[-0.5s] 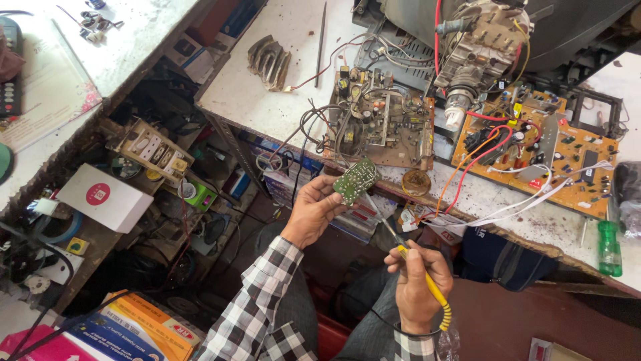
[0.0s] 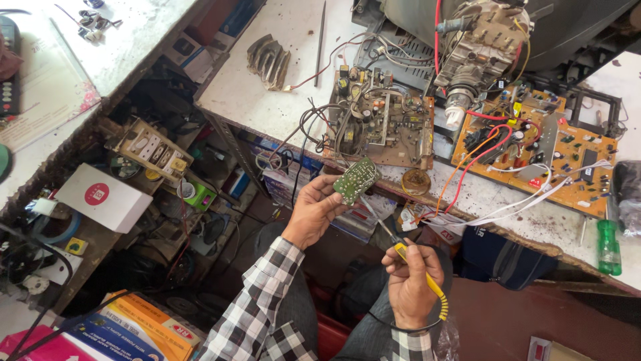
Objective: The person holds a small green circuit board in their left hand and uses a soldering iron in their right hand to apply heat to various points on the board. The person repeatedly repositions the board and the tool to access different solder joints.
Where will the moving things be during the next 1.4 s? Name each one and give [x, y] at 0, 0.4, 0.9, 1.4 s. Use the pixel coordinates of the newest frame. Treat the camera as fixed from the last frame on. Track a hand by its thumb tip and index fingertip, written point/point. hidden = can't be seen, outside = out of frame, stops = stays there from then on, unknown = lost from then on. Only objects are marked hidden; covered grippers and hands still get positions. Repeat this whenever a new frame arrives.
yellow-handled soldering iron: [403, 251] [401, 258] [396, 264] [400, 266]
left hand: [341, 194]/[345, 180] [345, 199]/[347, 182] [352, 204]/[353, 182] [355, 206]/[354, 185]
right hand: [415, 250]/[408, 245] [405, 257]/[403, 250] [393, 264]/[396, 255] [402, 265]/[403, 255]

